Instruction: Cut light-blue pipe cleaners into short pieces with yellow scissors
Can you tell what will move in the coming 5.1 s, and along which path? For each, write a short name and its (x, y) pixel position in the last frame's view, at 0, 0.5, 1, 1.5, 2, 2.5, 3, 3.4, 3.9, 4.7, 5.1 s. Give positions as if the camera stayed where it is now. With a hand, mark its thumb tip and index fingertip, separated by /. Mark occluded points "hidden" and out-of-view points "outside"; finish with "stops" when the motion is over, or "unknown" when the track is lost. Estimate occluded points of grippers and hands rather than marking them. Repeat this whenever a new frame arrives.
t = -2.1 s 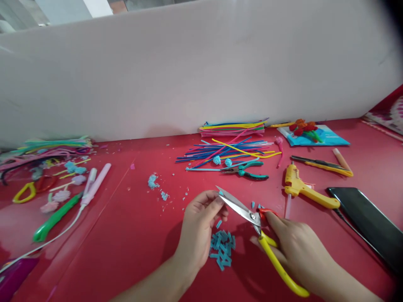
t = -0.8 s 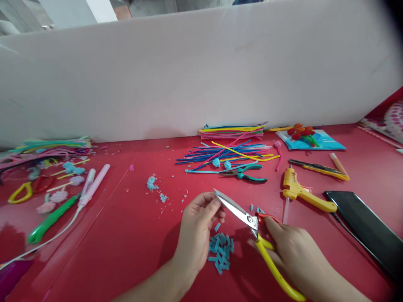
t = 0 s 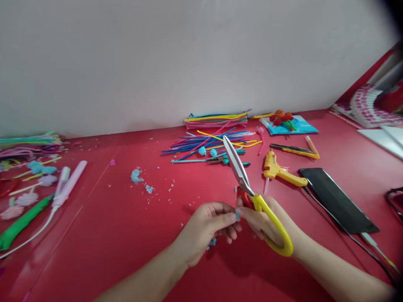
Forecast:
yellow-handled scissors: (251, 193) (244, 206) (239, 208) (241, 208) (241, 208) (240, 206) (240, 206) (241, 207) (241, 208) (240, 207) (250, 188)
short light-blue pipe cleaner piece: (237, 216) (216, 192) (200, 180) (200, 181) (200, 180) (199, 181) (199, 181) (200, 181) (199, 182) (199, 182) (230, 208)
left hand: (237, 214)/(239, 219) (219, 199)/(218, 200) (203, 187)/(204, 185) (204, 188)/(204, 187) (204, 188)/(205, 187) (204, 189)/(205, 187) (205, 189)/(204, 187) (205, 189)/(205, 188) (205, 189)/(203, 188) (205, 188)/(203, 188) (232, 213)/(233, 217)
right hand: (238, 208)/(239, 212) (238, 216)/(248, 215) (240, 216)/(247, 211) (240, 219)/(249, 214) (241, 219)/(250, 215) (241, 217)/(253, 214) (241, 217)/(254, 214) (241, 217)/(253, 214) (241, 221)/(252, 216) (240, 215)/(254, 214) (236, 203)/(235, 205)

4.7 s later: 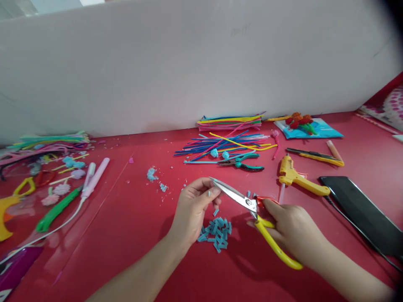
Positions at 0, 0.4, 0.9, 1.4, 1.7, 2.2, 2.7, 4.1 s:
yellow-handled scissors: (254, 211) (266, 193) (257, 201) (255, 211) (254, 214) (255, 214) (255, 214) (258, 191)
short light-blue pipe cleaner piece: (214, 183) (245, 212) (246, 215) (221, 186) (218, 183) (217, 183) (216, 182) (231, 199)
left hand: (220, 190)/(218, 190) (247, 217)/(248, 221) (250, 221)/(246, 221) (224, 192)/(223, 191) (220, 191)/(220, 188) (219, 192)/(219, 187) (220, 191)/(218, 186) (231, 201)/(233, 204)
right hand: (254, 220)/(269, 220) (251, 207)/(250, 209) (251, 215)/(252, 217) (254, 223)/(263, 215) (254, 224)/(261, 217) (253, 224)/(262, 219) (253, 225)/(263, 220) (245, 204)/(247, 210)

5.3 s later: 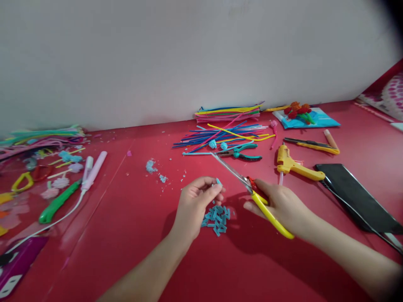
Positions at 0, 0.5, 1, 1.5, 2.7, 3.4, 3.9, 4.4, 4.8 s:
yellow-handled scissors: (251, 191) (251, 207) (251, 208) (251, 209) (261, 188) (262, 176) (255, 198) (247, 195) (246, 189)
short light-blue pipe cleaner piece: (218, 182) (210, 178) (211, 178) (209, 178) (247, 206) (257, 193) hidden hidden hidden
short light-blue pipe cleaner piece: (215, 199) (215, 199) (215, 199) (215, 199) (215, 199) (215, 199) (223, 196) (240, 217) (237, 210)
left hand: (221, 188)/(220, 188) (212, 183)/(212, 180) (213, 185)/(212, 181) (213, 185)/(212, 182) (238, 206)/(238, 210) (212, 195)/(212, 195) (219, 199)/(218, 203) (235, 221)/(236, 222) (231, 210)/(233, 215)
right hand: (247, 204)/(257, 201) (250, 216)/(258, 209) (251, 216)/(257, 210) (251, 217)/(259, 213) (253, 199)/(258, 203) (266, 184)/(272, 186) (255, 202)/(257, 204) (242, 212)/(243, 214) (243, 207)/(244, 209)

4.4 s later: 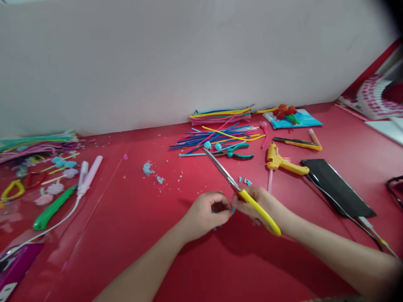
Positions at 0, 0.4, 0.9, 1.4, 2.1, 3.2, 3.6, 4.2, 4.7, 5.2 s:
yellow-handled scissors: (240, 190) (238, 185) (224, 179) (241, 190) (243, 201) (245, 201) (246, 193) (250, 185) (243, 197) (243, 199)
short light-blue pipe cleaner piece: (233, 210) (230, 203) (221, 193) (208, 179) (205, 177) (204, 176) (214, 182) (236, 204) (224, 192) (203, 176)
left hand: (229, 214)/(230, 215) (225, 205)/(227, 209) (224, 197)/(222, 197) (211, 185)/(210, 183) (208, 183)/(208, 179) (209, 184)/(209, 179) (215, 186)/(215, 186) (235, 207)/(236, 212) (226, 196)/(224, 197) (206, 183)/(206, 180)
right hand: (235, 206)/(237, 207) (236, 201)/(237, 203) (224, 192)/(231, 193) (241, 199)/(248, 193) (245, 209)/(251, 201) (246, 208)/(252, 201) (242, 199)/(250, 200) (237, 200)/(240, 203) (239, 207)/(249, 205) (246, 207)/(250, 197)

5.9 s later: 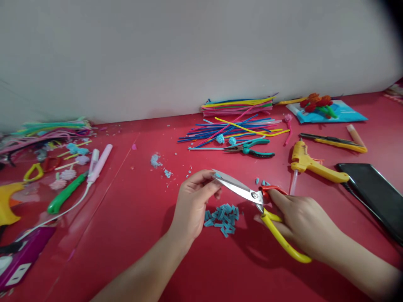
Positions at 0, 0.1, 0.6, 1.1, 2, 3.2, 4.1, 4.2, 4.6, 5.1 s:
yellow-handled scissors: (261, 206) (261, 205) (262, 206) (262, 205) (274, 194) (259, 206) (259, 206) (260, 206) (279, 187) (274, 196)
short light-blue pipe cleaner piece: (217, 175) (217, 175) (217, 174) (216, 174) (258, 215) (216, 172) (215, 173) (215, 173) (249, 199) (260, 213)
left hand: (220, 184)/(218, 177) (220, 184)/(218, 177) (220, 184)/(220, 179) (221, 183)/(220, 178) (258, 217)/(257, 221) (219, 181)/(220, 179) (218, 181)/(219, 179) (217, 182)/(218, 178) (248, 202)/(250, 204) (264, 218)/(260, 219)
right hand: (264, 215)/(273, 207) (264, 215)/(273, 208) (263, 216)/(274, 209) (265, 215)/(276, 212) (259, 210)/(264, 216) (260, 215)/(270, 210) (260, 214)/(273, 212) (261, 214)/(273, 211) (261, 200)/(261, 204) (262, 211)/(268, 215)

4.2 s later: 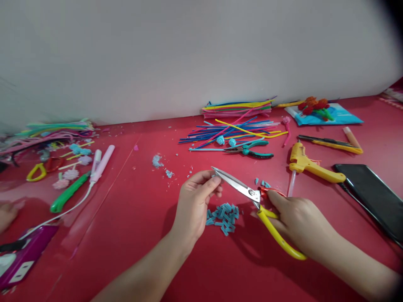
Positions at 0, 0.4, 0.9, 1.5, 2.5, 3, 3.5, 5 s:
yellow-handled scissors: (259, 205) (277, 186) (272, 195) (259, 203) (257, 205) (258, 205) (261, 200) (273, 173)
short light-blue pipe cleaner piece: (216, 172) (249, 197) (259, 211) (219, 174) (216, 173) (215, 173) (216, 175) hidden
left hand: (218, 180)/(219, 177) (247, 200)/(250, 202) (263, 215)/(259, 217) (222, 182)/(221, 182) (217, 181)/(217, 182) (218, 182)/(217, 181) (218, 180)/(217, 181) (233, 190)/(237, 189)
right hand: (260, 212)/(272, 210) (260, 198)/(260, 202) (261, 209)/(266, 213) (260, 212)/(265, 201) (258, 213)/(267, 205) (259, 214)/(270, 208) (259, 208)/(269, 206) (264, 190)/(282, 203)

